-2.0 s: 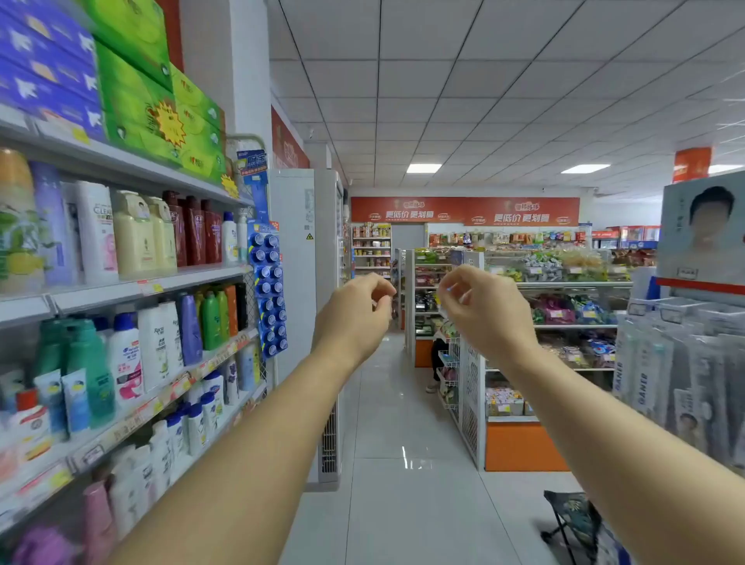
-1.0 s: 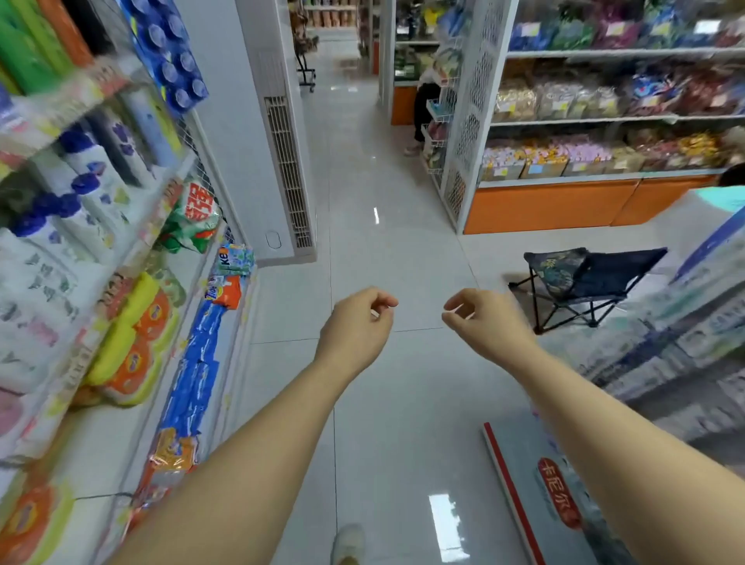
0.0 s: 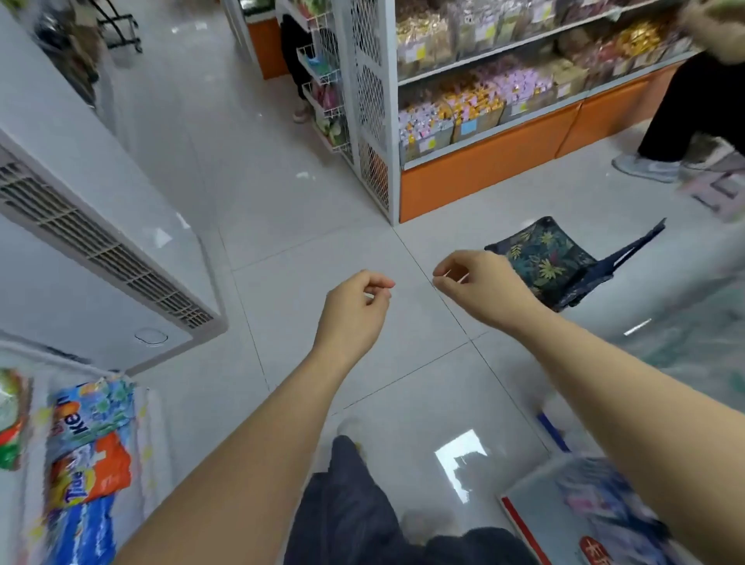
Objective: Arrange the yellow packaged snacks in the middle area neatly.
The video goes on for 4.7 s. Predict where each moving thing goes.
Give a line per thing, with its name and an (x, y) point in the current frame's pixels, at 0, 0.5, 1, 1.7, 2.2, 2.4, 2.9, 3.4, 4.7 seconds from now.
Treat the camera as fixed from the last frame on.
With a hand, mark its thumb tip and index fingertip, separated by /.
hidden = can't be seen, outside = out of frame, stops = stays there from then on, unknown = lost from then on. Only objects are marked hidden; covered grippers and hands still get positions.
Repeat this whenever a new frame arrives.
left hand: (382, 288)/(396, 285) (399, 132)/(408, 131) (470, 63)/(478, 59) (499, 10)/(505, 9) (503, 22)/(501, 27) (509, 42)/(509, 47) (471, 102)/(473, 104) (465, 111)/(461, 116) (479, 109)/(474, 106)
right hand: (436, 276)/(434, 279) (439, 137)/(437, 140) (498, 68)/(496, 75) (523, 13)/(522, 16) (531, 18)/(529, 27) (536, 39)/(536, 48) (488, 92)/(485, 95) (475, 108)/(472, 109) (498, 79)/(498, 82)

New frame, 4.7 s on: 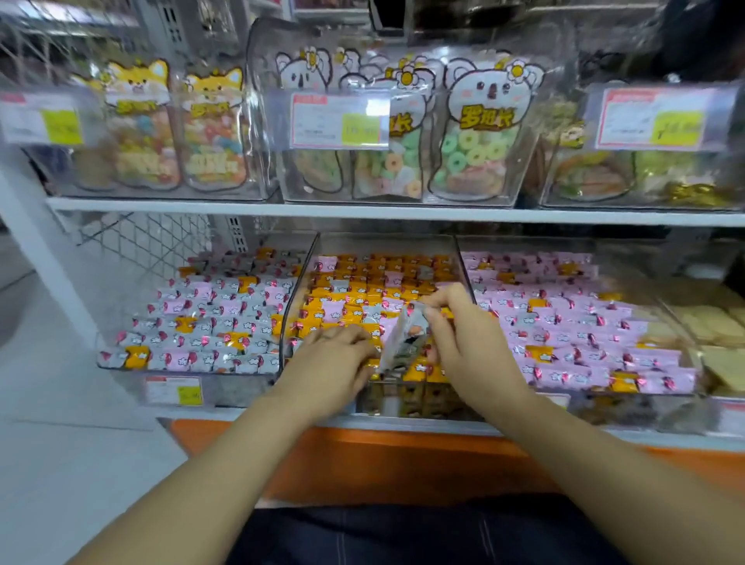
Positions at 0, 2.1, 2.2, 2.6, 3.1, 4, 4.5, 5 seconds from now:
white snack packet: (403, 338) (233, 286) (235, 285) (242, 280) (242, 275) (248, 280) stops
yellow snack packet: hidden hidden (301, 270) (288, 253) (381, 248) (341, 276) (361, 279) (361, 279)
left hand: (378, 361)/(383, 343) (241, 291)/(230, 273) (242, 294)/(235, 273) (251, 295)/(245, 270) (279, 298)/(284, 279) (295, 281)/(306, 265) (352, 285)/(361, 258) (352, 287)/(362, 259)

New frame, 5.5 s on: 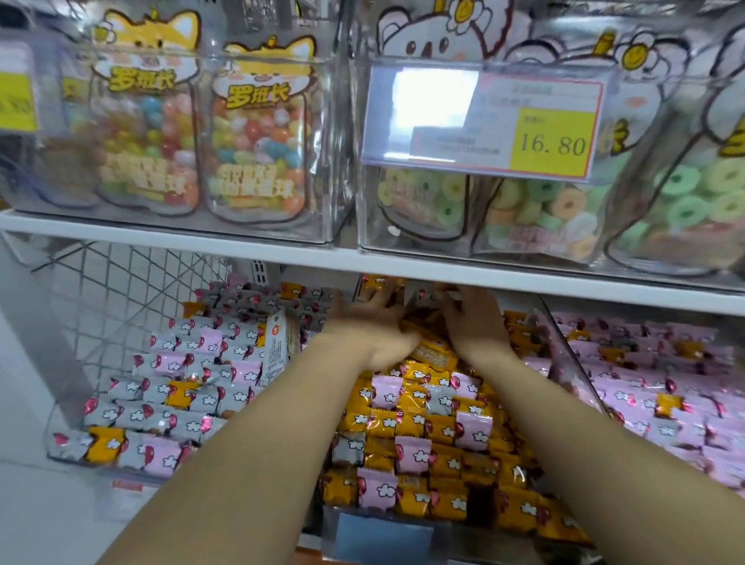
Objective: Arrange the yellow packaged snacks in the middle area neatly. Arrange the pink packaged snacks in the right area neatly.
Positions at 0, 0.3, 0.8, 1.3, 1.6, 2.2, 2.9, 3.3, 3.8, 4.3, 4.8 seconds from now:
white snack packet: (278, 345) (278, 345) (274, 342) (271, 340) (290, 329) (319, 304) (318, 298) stops
white snack packet: (428, 295) (426, 293) (364, 295) (342, 288) (340, 290) (341, 298) stops
pink snack packet: hidden hidden hidden (299, 358) (299, 358) (299, 358) (299, 358) (299, 358) (299, 329) (258, 345) (487, 409)
left hand: (416, 323)/(416, 294) (417, 320)/(410, 300) (307, 345)/(311, 303) (279, 369)/(280, 318) (291, 346)/(292, 311) (311, 314)/(317, 286) (290, 336)/(293, 337) (291, 333)/(291, 344) (297, 309)/(295, 324) (226, 301)/(242, 296) (438, 370)/(443, 364)
right hand: (441, 287)/(441, 281) (457, 282)/(445, 295) (359, 325)/(352, 307) (317, 322)/(313, 319) (321, 322)/(313, 303) (324, 324)/(315, 306) (323, 349)/(314, 330) (327, 347)/(314, 329) (323, 344)/(309, 326) (312, 354)/(302, 324) (491, 434)/(474, 380)

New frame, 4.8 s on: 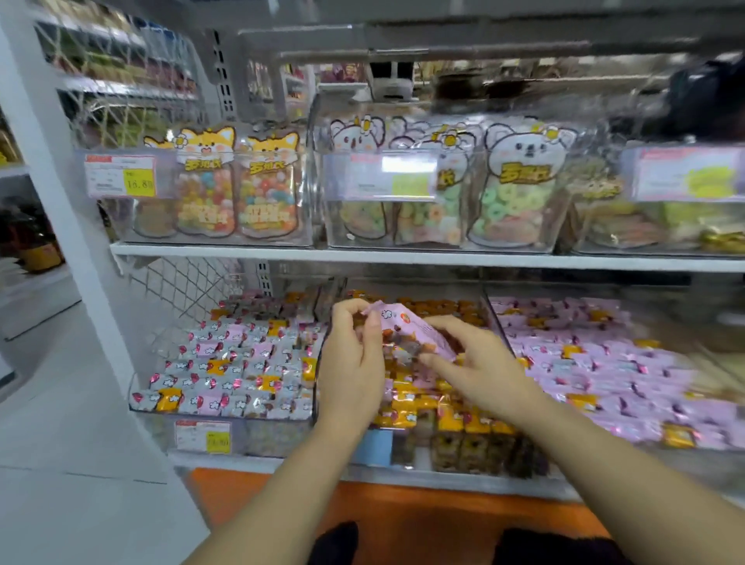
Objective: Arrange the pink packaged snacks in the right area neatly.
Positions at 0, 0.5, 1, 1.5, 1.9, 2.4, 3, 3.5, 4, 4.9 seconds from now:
pink snack packet: (410, 334) (602, 331) (672, 326) (674, 323) (671, 321) (627, 304) (610, 308) stops
yellow snack packet: hidden hidden hidden (602, 314) (615, 300) (568, 294) (543, 304) (433, 308) (394, 302) hidden
left hand: (376, 309)/(379, 307) (527, 336)/(532, 317) (586, 317)/(595, 318) (581, 308)/(590, 311) (604, 278)/(605, 291) (555, 279)/(555, 282) (520, 286)/(528, 292) (377, 316)/(389, 309) (352, 326)/(361, 311) (352, 332)/(363, 307)
right hand: (419, 355)/(408, 324) (614, 352)/(615, 324) (671, 326)/(685, 325) (675, 324)/(685, 315) (673, 323)/(686, 317) (625, 311)/(627, 301) (558, 319)/(549, 302) (441, 317)/(455, 304) (410, 296)/(413, 290) (361, 288)/(361, 295)

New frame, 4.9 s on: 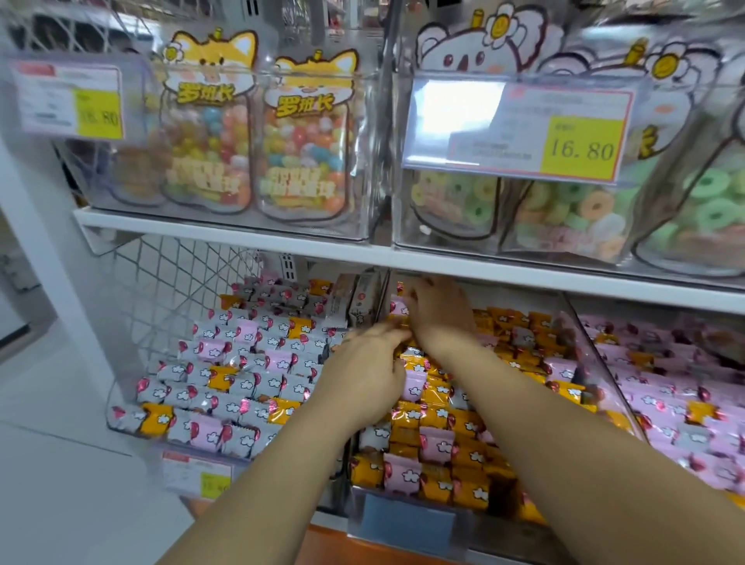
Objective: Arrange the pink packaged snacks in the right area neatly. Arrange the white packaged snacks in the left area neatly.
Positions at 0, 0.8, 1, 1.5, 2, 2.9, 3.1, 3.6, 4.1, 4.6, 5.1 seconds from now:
yellow snack packet: (438, 340) (438, 340) (438, 340) (438, 340) (438, 340) (438, 340) (438, 340) (438, 340) (438, 341) (438, 343) (436, 314)
pink snack packet: (399, 303) (519, 339) (609, 357) outside outside outside outside outside stops
yellow snack packet: hidden hidden hidden hidden hidden outside outside (722, 405) (527, 368) (452, 299) (454, 294)
left hand: (398, 352)/(413, 316) (492, 353)/(477, 297) (572, 362)/(565, 314) outside outside outside outside (706, 362)/(722, 371) (478, 356)/(489, 342) (435, 361)/(438, 352) (434, 334)/(424, 342)
right hand: (410, 288)/(407, 296) (571, 346)/(563, 349) (698, 377)/(704, 390) outside outside outside outside outside (571, 417)/(577, 375) (489, 304)/(483, 291) (492, 328)/(479, 295)

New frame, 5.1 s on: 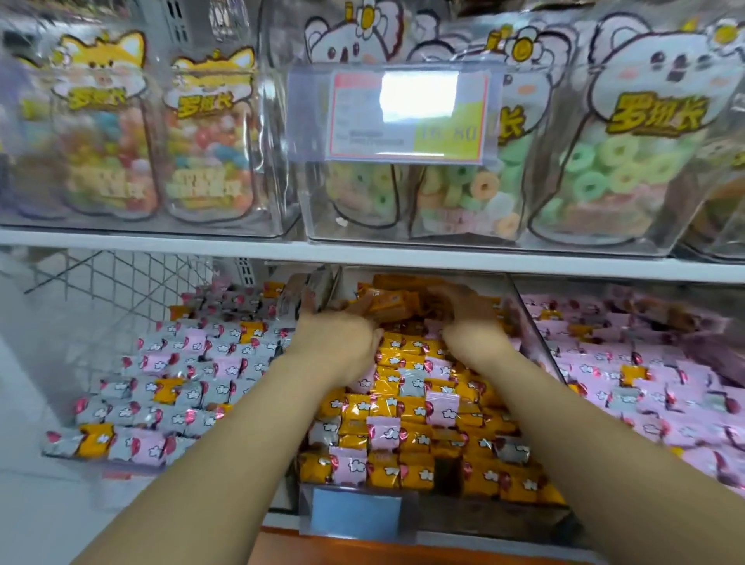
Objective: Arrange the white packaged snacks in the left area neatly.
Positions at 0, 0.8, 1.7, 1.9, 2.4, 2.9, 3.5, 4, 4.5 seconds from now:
yellow snack packet: (387, 306) (378, 310) (371, 317) (371, 317) (371, 317) (371, 317) (371, 317) hidden hidden
pink snack packet: hidden (446, 309) (734, 366) (725, 350) (730, 346) (722, 351) (722, 351) hidden hidden
white snack packet: hidden hidden hidden hidden hidden (662, 316) (570, 349) (334, 327) (298, 292)
left hand: (382, 326)/(376, 334) (411, 342)/(415, 301) (621, 365)/(636, 344) (627, 352)/(636, 342) (616, 326)/(618, 330) (653, 273)/(629, 288) (517, 310)/(519, 291) (231, 345)/(245, 329) (216, 308)/(229, 299)
right hand: (440, 315)/(427, 283) (466, 286)/(463, 281) outside/(734, 362) outside/(704, 338) outside/(720, 319) (744, 394)/(704, 330) (567, 379)/(566, 328) (332, 347)/(350, 322) (296, 306)/(311, 294)

